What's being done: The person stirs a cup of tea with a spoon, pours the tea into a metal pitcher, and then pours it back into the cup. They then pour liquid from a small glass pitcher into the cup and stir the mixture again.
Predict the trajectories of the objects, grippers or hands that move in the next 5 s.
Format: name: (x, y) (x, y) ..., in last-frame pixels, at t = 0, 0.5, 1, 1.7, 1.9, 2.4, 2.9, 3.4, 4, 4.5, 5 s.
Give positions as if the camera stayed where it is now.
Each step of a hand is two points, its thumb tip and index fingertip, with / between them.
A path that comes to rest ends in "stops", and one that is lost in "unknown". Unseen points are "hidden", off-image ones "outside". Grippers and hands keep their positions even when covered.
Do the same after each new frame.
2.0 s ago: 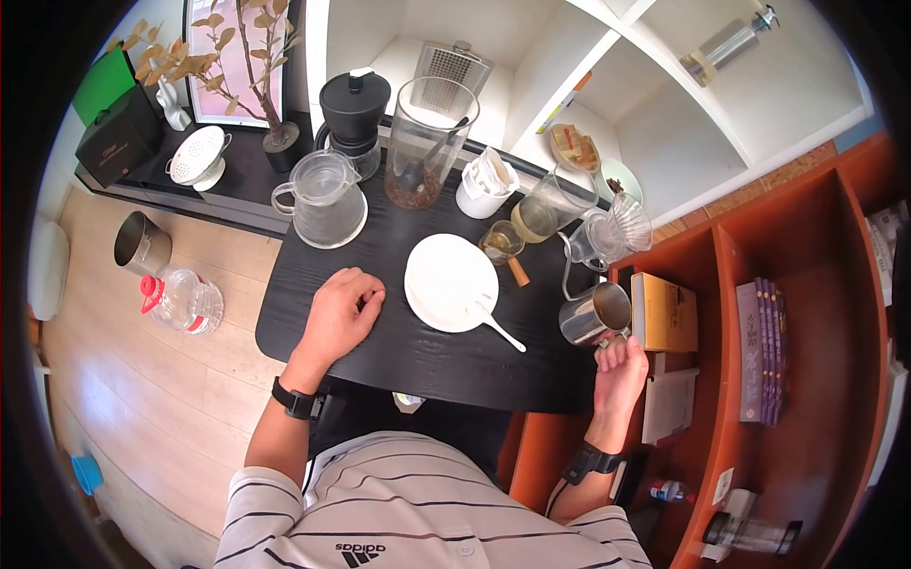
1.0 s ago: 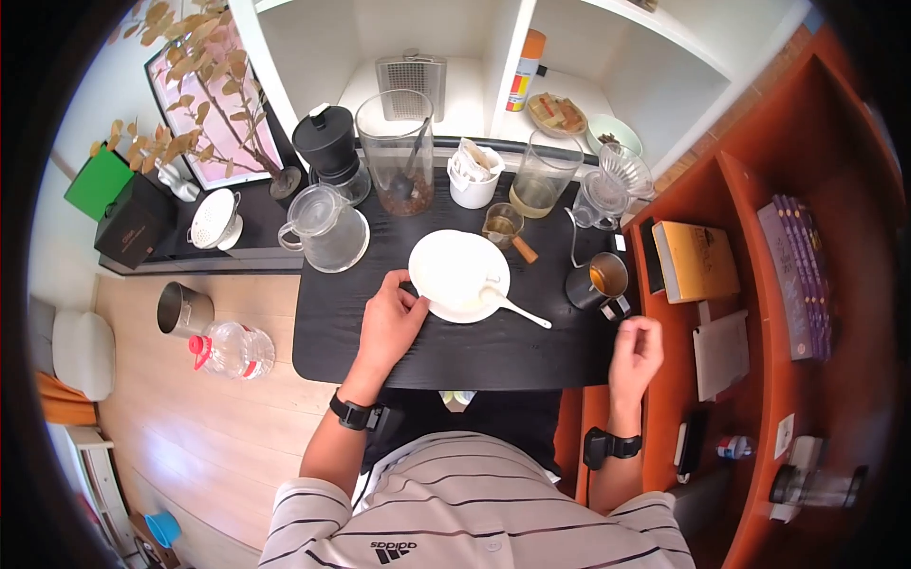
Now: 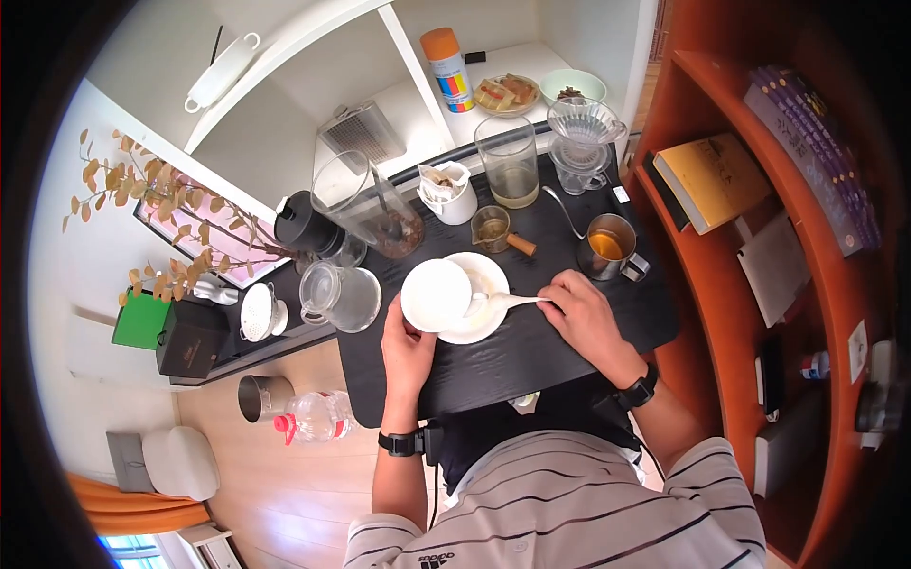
white ceramic spoon: (518, 300) (521, 296) (521, 298) (523, 284) (523, 280) (474, 298) (476, 277) (484, 285) stops
right hand: (542, 305)/(545, 298) (545, 302)/(547, 291) (543, 305)/(544, 294) (545, 298)/(549, 293) (547, 292)/(550, 288) (474, 290)/(477, 283) (478, 288)/(488, 265) (482, 306)/(485, 296) (493, 312)/(496, 297) (583, 267)/(588, 252) (538, 284)/(541, 250)

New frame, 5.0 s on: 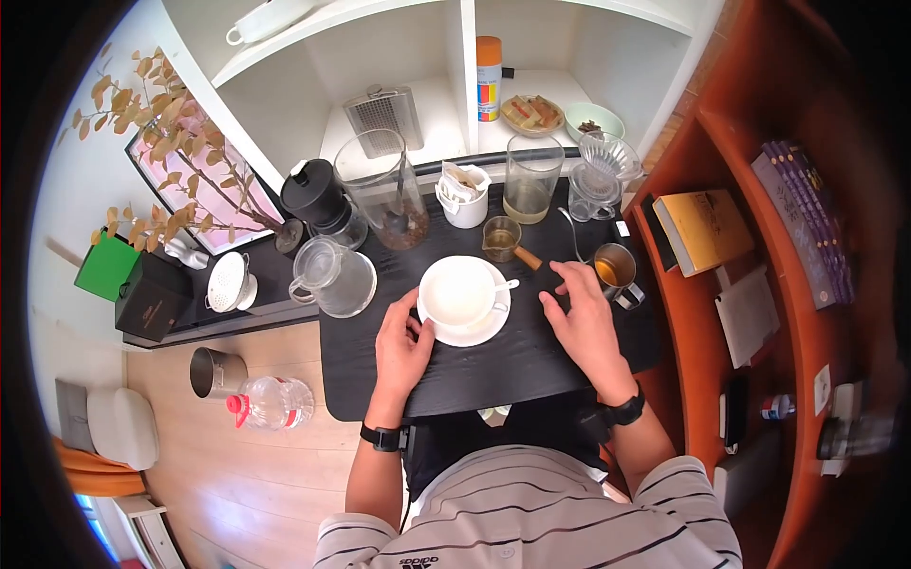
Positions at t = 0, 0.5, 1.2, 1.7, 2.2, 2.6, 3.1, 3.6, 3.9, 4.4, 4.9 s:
small glass pitcher with wooden handle: (503, 239) (503, 239) (505, 243) (506, 248) (506, 249) (510, 245) (510, 240) (511, 234) (507, 231) (501, 226) (484, 240)
right hand: (545, 296)/(555, 265) (525, 270)/(532, 250) (524, 264)/(522, 260) (525, 268)/(515, 281) (527, 270)/(515, 281) (535, 261)/(523, 273) unknown

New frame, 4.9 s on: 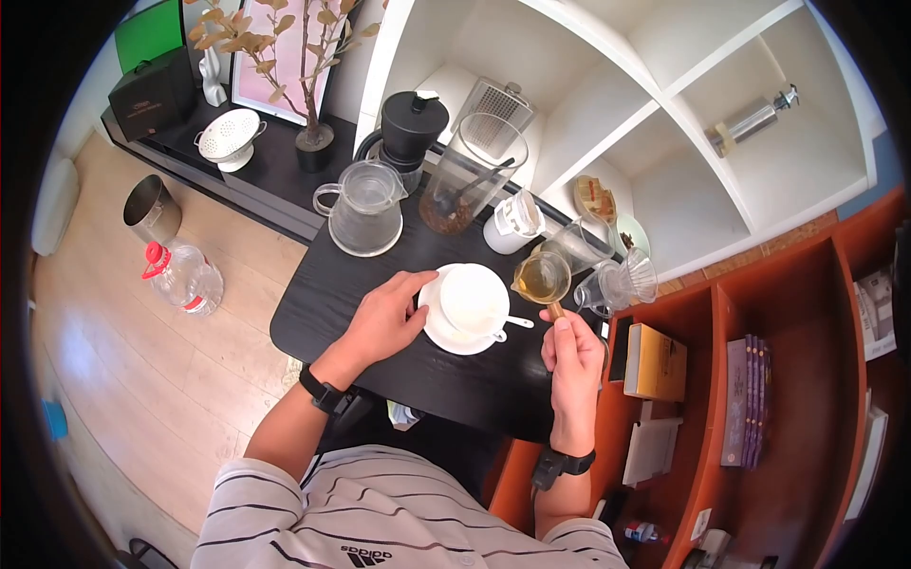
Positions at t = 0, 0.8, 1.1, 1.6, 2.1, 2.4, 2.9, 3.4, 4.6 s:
small glass pitcher with wooden handle: (542, 277) (534, 285) (543, 290) (535, 298) (523, 307) (516, 306) (508, 279) (517, 253) (525, 298)
right hand: (559, 316)/(541, 310) (549, 320)/(530, 317) (557, 327)/(536, 323) (550, 333)/(536, 329) (538, 343)/(536, 331) (531, 341)/(533, 329) (524, 319)/(527, 307) (538, 291)/(541, 282) (538, 339)/(544, 325)

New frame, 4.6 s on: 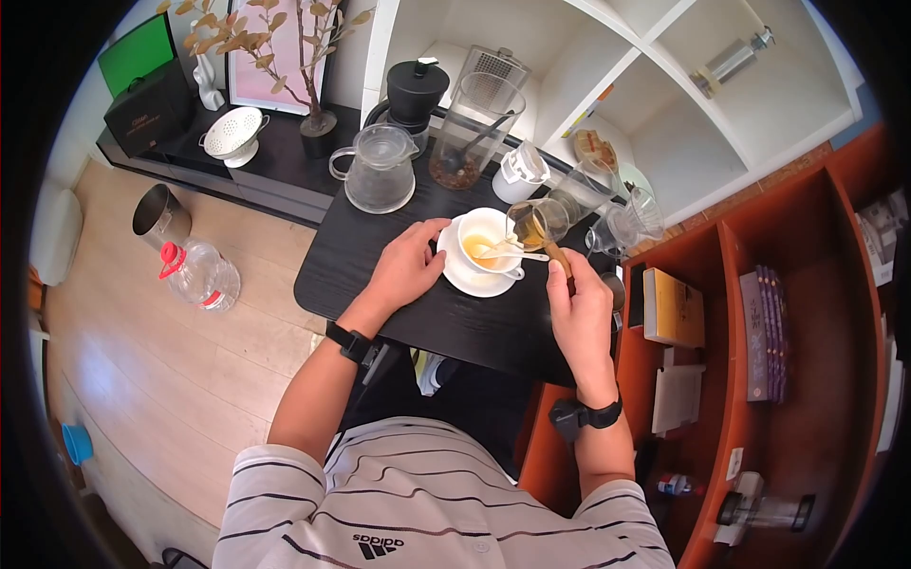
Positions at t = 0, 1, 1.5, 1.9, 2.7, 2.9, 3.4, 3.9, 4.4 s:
small glass pitcher with wooden handle: (538, 223) (545, 198) (540, 232) (527, 202) (575, 226) (558, 239) (545, 239) stops
right hand: (554, 264)/(559, 253) (563, 230)/(569, 222) (555, 274)/(566, 259) (546, 247)/(556, 228) (584, 256)/(566, 256) (568, 260)/(549, 264) (547, 264)/(549, 264) (541, 278)/(558, 267) (542, 279)/(556, 268)

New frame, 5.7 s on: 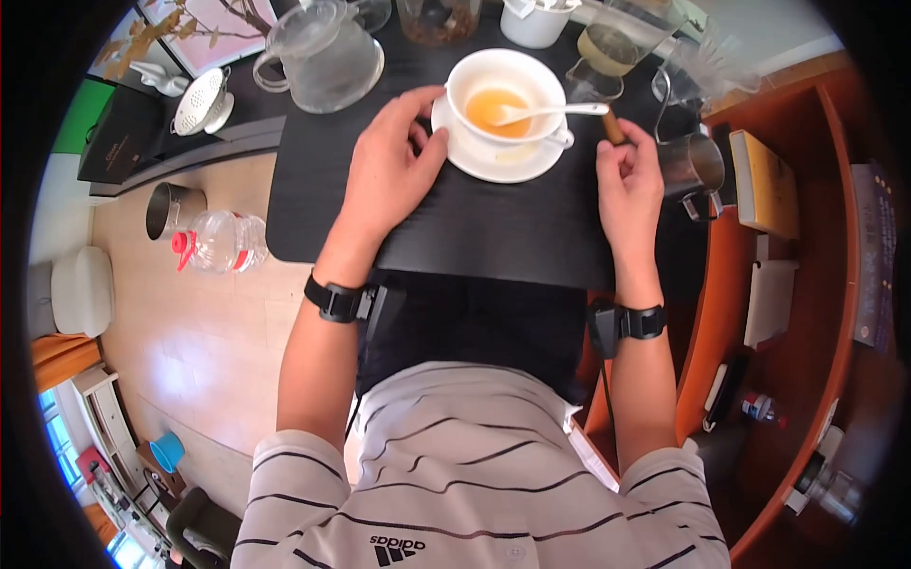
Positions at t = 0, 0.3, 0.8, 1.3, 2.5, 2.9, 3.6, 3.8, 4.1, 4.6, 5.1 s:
white ceramic spoon: (549, 110) (549, 110) (549, 110) (549, 110) (549, 110) (549, 110) (529, 89) (533, 88) (554, 88) (562, 88) (557, 94)
right hand: (602, 144)/(617, 125) (601, 144)/(616, 126) (602, 145)/(616, 127) (601, 146)/(618, 128) (610, 146)/(628, 127) (568, 155)/(602, 109) (574, 60)/(554, 55) (567, 70)/(547, 66) (587, 67)/(568, 63) stops

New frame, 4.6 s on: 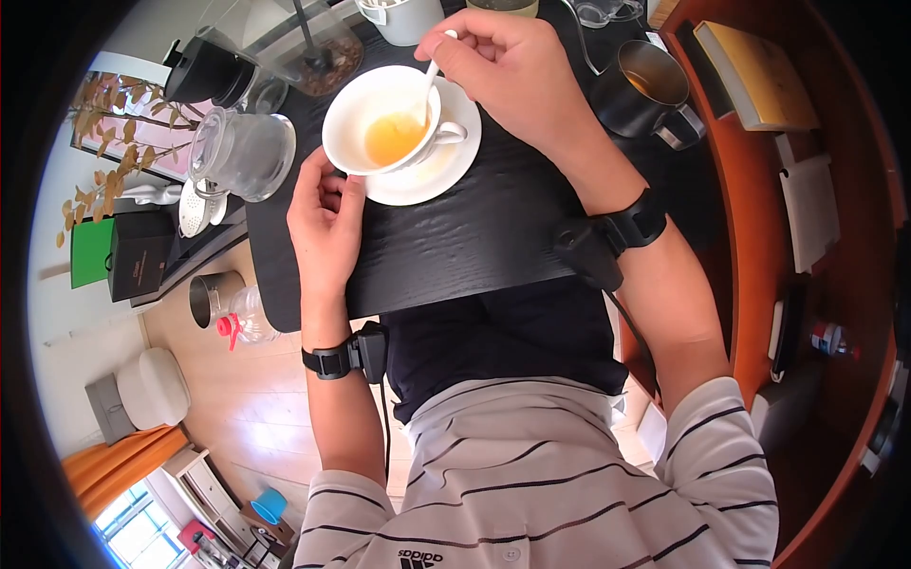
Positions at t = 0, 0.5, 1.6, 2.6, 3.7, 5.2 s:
white ceramic spoon: (430, 78) (426, 88) (419, 90) (425, 95) (419, 94) (411, 85)
right hand: (427, 53)/(419, 56) (418, 57)/(411, 52) (413, 59)/(412, 58) (414, 59)/(413, 58) (401, 75)/(402, 69) (416, 63)/(409, 57)

